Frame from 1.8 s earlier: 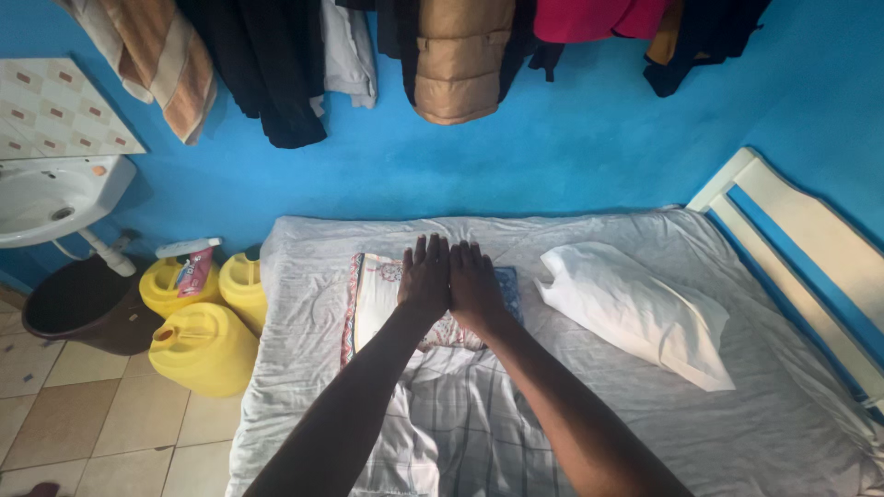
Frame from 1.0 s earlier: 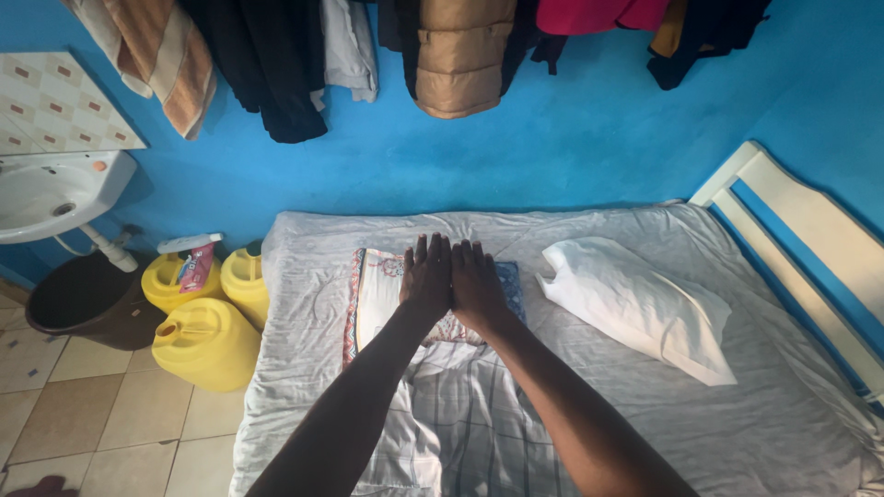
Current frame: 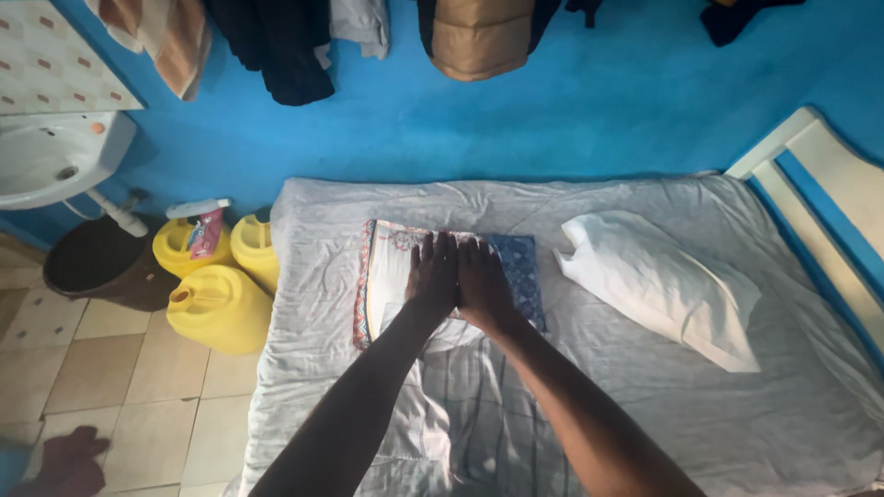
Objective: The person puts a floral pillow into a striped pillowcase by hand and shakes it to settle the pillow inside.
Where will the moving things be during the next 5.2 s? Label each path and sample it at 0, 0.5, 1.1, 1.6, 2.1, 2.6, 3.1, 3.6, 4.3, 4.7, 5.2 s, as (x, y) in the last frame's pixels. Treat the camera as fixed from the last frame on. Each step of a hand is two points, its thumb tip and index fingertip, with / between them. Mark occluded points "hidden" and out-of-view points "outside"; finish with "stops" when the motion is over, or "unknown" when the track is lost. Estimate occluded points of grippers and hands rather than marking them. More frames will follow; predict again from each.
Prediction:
striped pillowcase: (467, 414) (467, 414) (453, 403) (444, 387) (454, 291) (493, 210) (460, 300) (476, 307) (529, 303) (518, 268) (457, 277)
left hand: (455, 276)/(451, 235) (441, 305)/(441, 268) (409, 338)/(414, 315) (385, 318)/(390, 313) (347, 216)/(347, 212) (341, 109)/(344, 108) (512, 147)/(508, 137) (507, 125)/(498, 146) (510, 241)/(516, 218) (436, 192)/(435, 184) (527, 125)/(521, 145)
right hand: (458, 287)/(459, 243) (446, 305)/(449, 270) (468, 347)/(464, 336) (483, 326)/(485, 325) (546, 259)/(561, 247) (640, 176)/(657, 156) (481, 182)/(500, 179) (511, 169)/(513, 166) (566, 109)/(563, 125) (741, 51)/(729, 71) (506, 196)/(510, 192)

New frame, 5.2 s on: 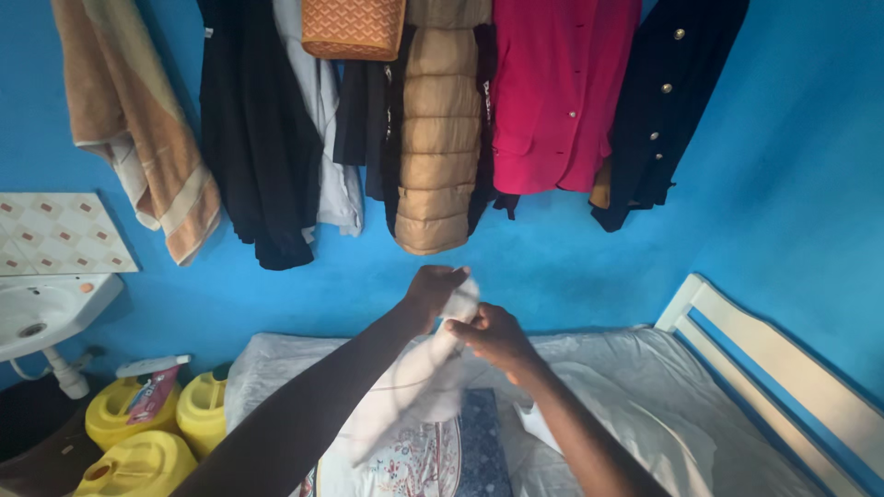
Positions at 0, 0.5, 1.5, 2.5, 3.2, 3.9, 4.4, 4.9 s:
striped pillowcase: (414, 380) (479, 354) (446, 369) (454, 392) (461, 374) (466, 382) (473, 354) (476, 377)
left hand: (469, 269)/(467, 284) (477, 267)/(469, 283) (476, 257)/(473, 265) (481, 282)/(483, 260) (485, 261)/(470, 271) (498, 254)/(502, 279) (458, 281)/(466, 265) (472, 281)/(485, 281)
right hand: (457, 322)/(461, 320) (499, 270)/(505, 303) (499, 269)/(509, 294) (510, 280)/(504, 271) (498, 261)/(493, 264) (493, 274)/(498, 263) (509, 284)/(496, 283) (481, 303)/(492, 279)

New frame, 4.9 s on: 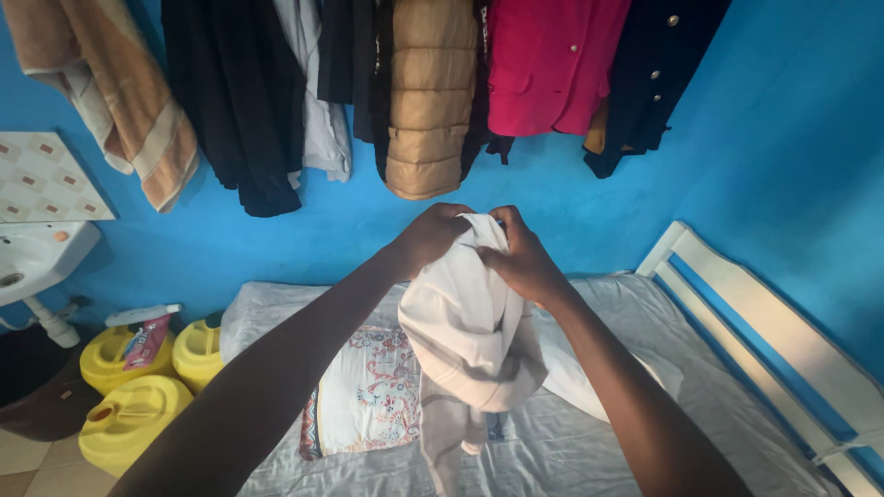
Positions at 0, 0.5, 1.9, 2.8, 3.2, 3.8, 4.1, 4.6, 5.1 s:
striped pillowcase: (470, 324) (461, 304) (425, 282) (437, 303) (431, 291) (430, 318) (433, 294) (433, 298) (433, 313)
left hand: (467, 226)/(480, 227) (465, 218)/(466, 201) (343, 189)/(365, 201) (344, 229)/(362, 232) (342, 219)/(355, 214) (371, 261)/(362, 241) (374, 231)/(358, 225) (362, 206)/(384, 216) (376, 244)/(368, 224)
right hand: (476, 250)/(488, 224) (500, 230)/(489, 232) (519, 257)/(513, 241) (537, 212)/(528, 208) (535, 248)/(542, 218) (526, 252)/(521, 236) (526, 241)/(522, 241) (497, 254)/(502, 241) (504, 269)/(511, 281)

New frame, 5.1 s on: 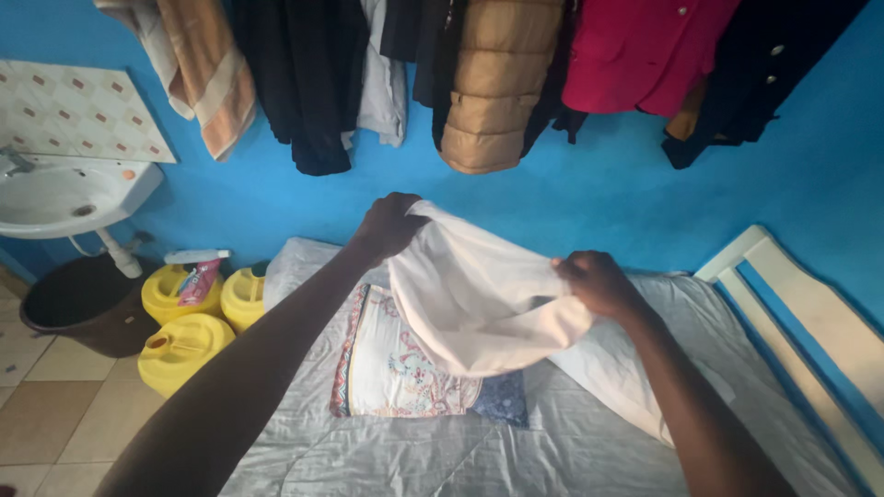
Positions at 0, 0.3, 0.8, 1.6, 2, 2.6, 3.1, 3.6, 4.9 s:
striped pillowcase: (477, 297) (433, 305) (455, 319) (432, 305) (407, 313) (386, 321) (365, 317) (385, 384) (399, 364)
left hand: (427, 219)/(421, 197) (478, 240)/(475, 212) (435, 235)/(441, 226) (386, 269)/(381, 261) (379, 276)/(380, 261) (345, 301)/(343, 282) (291, 329)/(297, 287) (324, 375)/(313, 355) (352, 400)/(354, 393)
right hand: (558, 261)/(563, 274) (470, 252)/(487, 193) (483, 229)/(488, 239) (506, 246)/(494, 245) (464, 279)/(474, 247) (476, 283)/(484, 269) (464, 302)/(468, 277) (467, 357)/(480, 354) (444, 334)/(446, 323)

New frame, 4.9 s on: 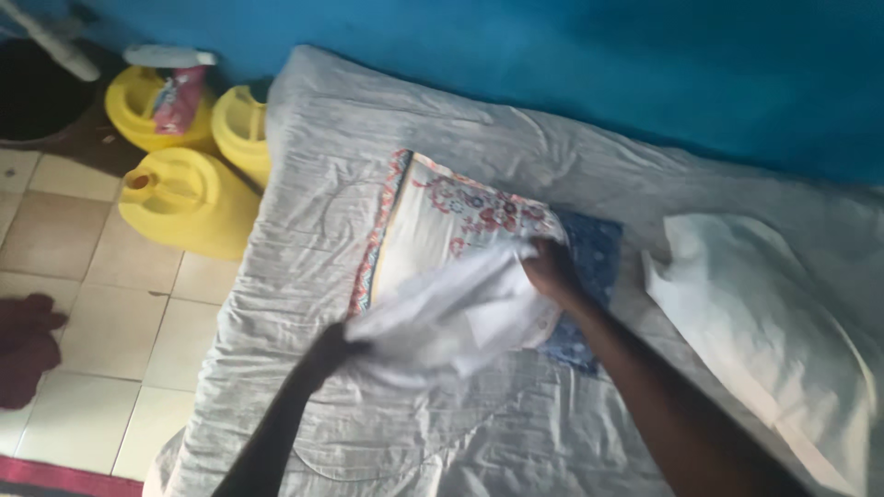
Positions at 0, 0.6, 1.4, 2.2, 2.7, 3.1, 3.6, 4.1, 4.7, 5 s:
floral pillow: (477, 242) (477, 242) (476, 270) (477, 344) (473, 336) (481, 345) (483, 349) (482, 342) (467, 332) (463, 328)
striped pillowcase: (453, 315) (309, 179) (413, 211) (499, 247) (487, 208) (490, 210) (490, 210) (490, 210) (477, 206) (471, 207)
left hand: (376, 358)/(379, 338) (331, 279)/(305, 262) (379, 269)/(370, 252) (399, 257)/(407, 227) (427, 218)/(404, 193) (442, 267)/(427, 266) (473, 254)/(467, 229) (437, 240)/(412, 224) (418, 234)/(409, 232) (415, 240)/(416, 230)
right hand: (525, 258)/(532, 238) (398, 124)/(375, 102) (507, 224)/(515, 209) (592, 283)/(597, 270) (551, 231)/(570, 208) (538, 280)/(546, 285) (507, 263)/(522, 237) (471, 247)/(473, 244) (437, 250)/(433, 230) (435, 243)/(430, 224)

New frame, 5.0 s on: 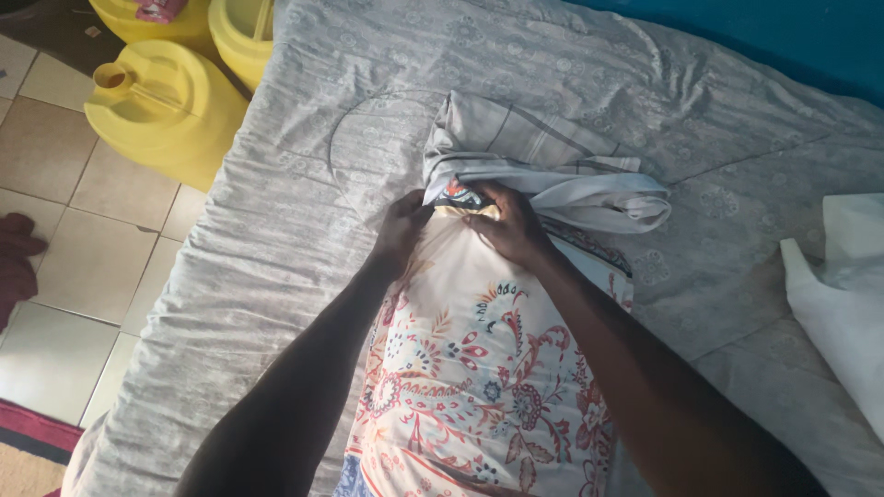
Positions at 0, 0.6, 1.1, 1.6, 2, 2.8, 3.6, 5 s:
floral pillow: (490, 362) (486, 360) (494, 357) (489, 363) (497, 367) (486, 373) (495, 396) (481, 428)
striped pillowcase: (532, 166) (519, 164) (521, 164) (512, 208) (542, 216) (542, 200) (510, 226) (515, 250)
left hand: (432, 209)/(435, 194) (459, 199)/(443, 172) (457, 235)/(458, 219) (414, 297)/(407, 274) (426, 297)/(420, 260) (572, 254)/(578, 209) (624, 306)/(638, 267) (577, 345)/(585, 333)
right hand: (464, 220)/(460, 188) (458, 222)/(455, 198) (466, 215)/(475, 192) (538, 218)/(544, 203) (603, 266)/(603, 256) (634, 272)/(619, 273) (626, 275)/(628, 270) (601, 355)/(611, 339)

